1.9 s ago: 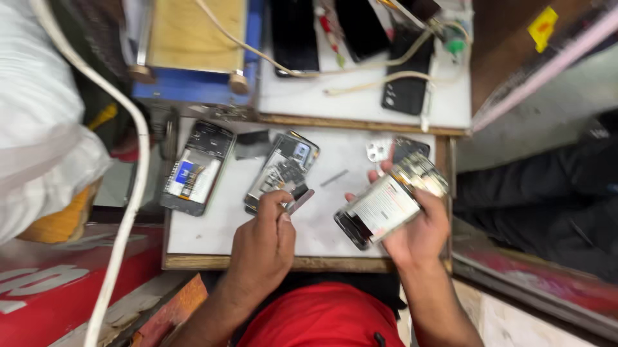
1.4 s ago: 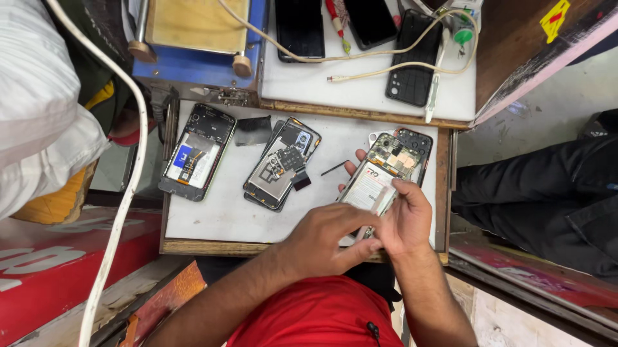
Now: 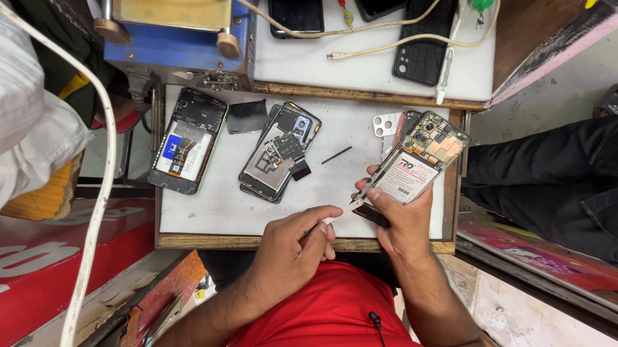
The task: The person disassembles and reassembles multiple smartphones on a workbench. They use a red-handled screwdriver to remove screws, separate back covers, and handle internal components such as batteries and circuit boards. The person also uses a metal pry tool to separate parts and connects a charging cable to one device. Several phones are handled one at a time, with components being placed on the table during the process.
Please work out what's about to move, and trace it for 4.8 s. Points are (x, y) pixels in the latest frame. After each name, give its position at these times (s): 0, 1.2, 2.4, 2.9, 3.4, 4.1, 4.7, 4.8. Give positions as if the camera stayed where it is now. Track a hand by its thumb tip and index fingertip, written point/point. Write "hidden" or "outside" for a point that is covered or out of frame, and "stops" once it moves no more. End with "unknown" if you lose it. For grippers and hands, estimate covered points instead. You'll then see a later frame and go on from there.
opened phone with exposed circuit board and orange flex cables: (412, 168) (390, 172) (378, 177) stops
white phone battery with red TRD logo: (405, 180) (387, 186) (375, 190) stops
flat metal pry tool: (337, 214) (333, 209) (326, 217) (326, 215) (335, 220) (323, 210) (314, 203) (312, 202)
left hand: (323, 230)/(339, 214) (315, 213)/(338, 204) (313, 217)/(332, 213) (310, 223)/(330, 209) (324, 246)/(335, 229) (329, 232)/(338, 211) (322, 217)/(333, 206) (312, 198)/(329, 195)
right hand: (372, 193)/(393, 158) (368, 197)/(369, 168) (362, 203)/(358, 177) (355, 203)/(356, 174) (359, 205)/(359, 174) (362, 202)/(362, 172) stops

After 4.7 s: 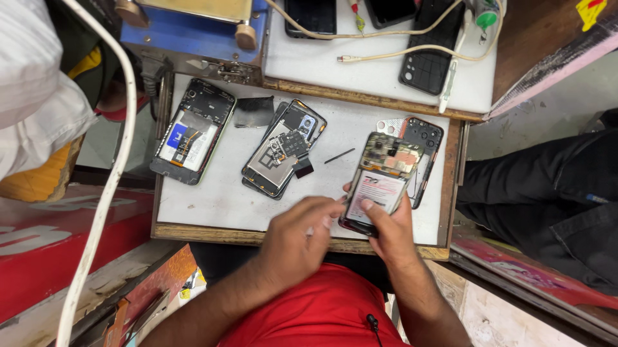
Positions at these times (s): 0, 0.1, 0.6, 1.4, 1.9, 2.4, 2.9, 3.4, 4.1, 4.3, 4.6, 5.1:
opened phone with exposed circuit board and orange flex cables: (380, 184) (380, 183) (354, 182) (335, 178) (344, 181) (347, 179) (349, 179) (344, 180) (344, 183) (348, 179) (337, 183) (330, 175)
white phone battery with red TRD logo: (377, 197) (376, 196) (352, 193) (330, 187) (342, 190) (343, 187) (344, 188) (343, 188) (349, 185) (349, 185) (337, 191) (354, 193)
flat metal pry tool: (317, 202) (316, 201) (303, 202) hidden hidden (295, 215) (304, 220) (308, 185) (359, 58) (370, 60) stops
left hand: (325, 217)/(337, 206) (316, 198)/(333, 196) (297, 194)/(315, 199) (304, 202)/(309, 190) (311, 205)/(322, 195) (310, 205)/(323, 196) (329, 206)/(334, 194) (312, 180)/(325, 181) (368, 42)/(354, 21) (359, 149)/(347, 113) (329, 201)/(335, 182) (317, 183)/(328, 169)
right hand: (364, 201)/(366, 177) (366, 202)/(363, 179) (343, 200)/(340, 178) (322, 201)/(378, 146) (327, 209)/(377, 147) (330, 205)/(380, 145) (333, 206)/(378, 144) (335, 208)/(374, 143) (339, 212)/(377, 144) (341, 208)/(382, 142) (327, 216)/(365, 145) (348, 223)/(381, 149)

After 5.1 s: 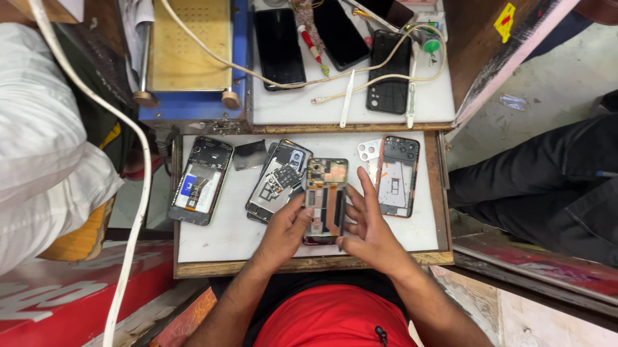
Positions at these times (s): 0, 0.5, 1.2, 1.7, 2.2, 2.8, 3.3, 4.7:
opened phone with exposed circuit board and orange flex cables: (324, 200) (330, 204) (323, 204) (327, 209) (330, 208) (329, 205) (345, 210) (336, 220)
white phone battery with red TRD logo: (351, 215) (366, 216) (352, 219) (258, 189) (274, 198) stops
left hand: (312, 209)/(322, 195) (315, 212)/(318, 193) (321, 227)/(306, 200) (259, 206)/(255, 202) (318, 244)/(315, 228) (346, 247)/(335, 217) (351, 259)/(341, 229) (335, 253)/(325, 199)
right hand: (343, 241)/(363, 171) (376, 220)/(376, 184) (360, 224)/(373, 185) (341, 238)/(334, 224) (339, 263)/(331, 252) (363, 230)/(360, 209) (362, 211)/(351, 179) (346, 230)/(361, 190)

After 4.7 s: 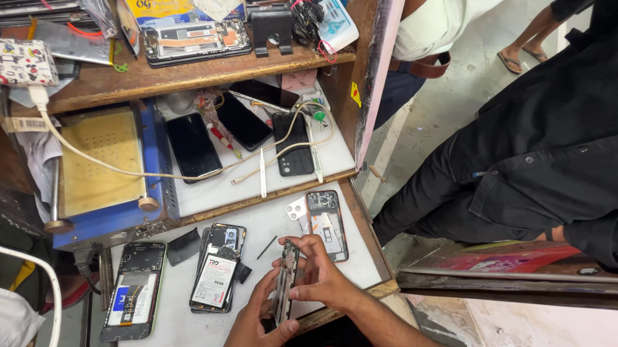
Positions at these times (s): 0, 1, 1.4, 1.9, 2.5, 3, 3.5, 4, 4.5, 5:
opened phone with exposed circuit board and orange flex cables: (286, 284) (305, 270) (305, 278) (303, 279) (304, 281) (306, 278) (292, 287) (271, 293) stops
left hand: (295, 318)/(275, 267) (326, 310)/(286, 263) (285, 285)/(282, 267) (288, 285)/(278, 286) (287, 285)/(284, 292) (248, 301)/(243, 305) (269, 312)/(264, 285) (258, 316)/(250, 295) (134, 252)/(122, 256) (206, 318)/(202, 310)
right hand: (293, 291)/(297, 248) (327, 244)/(312, 225) (327, 240)/(301, 232) (324, 241)/(299, 234) (322, 241)/(295, 237) (330, 240)/(300, 234) (319, 247)/(293, 242) (294, 290)/(283, 279) (291, 316)/(281, 307) (287, 335)/(273, 312)

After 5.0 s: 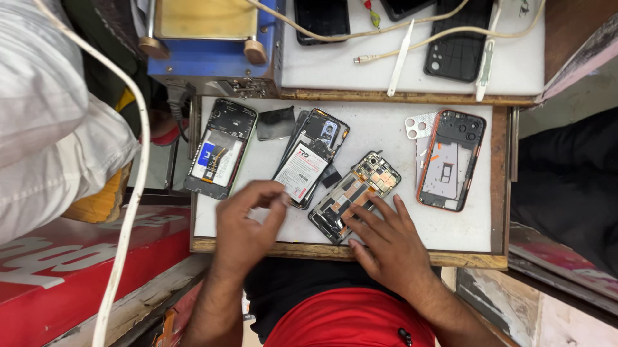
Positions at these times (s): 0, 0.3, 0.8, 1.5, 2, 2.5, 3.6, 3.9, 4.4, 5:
left hand: (285, 196)/(283, 186) (314, 206)/(312, 184) (315, 199)/(316, 186) (315, 211)/(315, 208) (316, 213)/(315, 209) (317, 208)/(314, 199) (345, 188)/(349, 178) (345, 190)/(351, 178) (346, 192)/(350, 179) (332, 213)/(337, 197)
right hand: (352, 243)/(346, 216) (330, 268)/(319, 241) (362, 234)/(355, 213) (341, 219)/(335, 203) (334, 219)/(330, 210) (321, 273)/(309, 251) (341, 254)/(340, 235) stops

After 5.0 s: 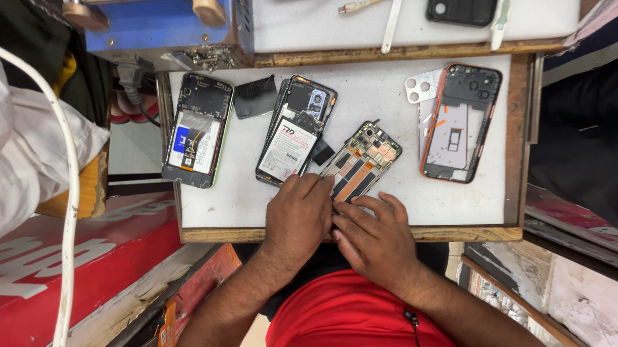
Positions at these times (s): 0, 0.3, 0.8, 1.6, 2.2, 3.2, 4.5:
left hand: (326, 194)/(331, 176) (319, 201)/(325, 185) (314, 205)/(319, 189) (351, 184)/(354, 165) (332, 215)/(333, 195) (192, 86)/(183, 70) (344, 171)/(348, 156)

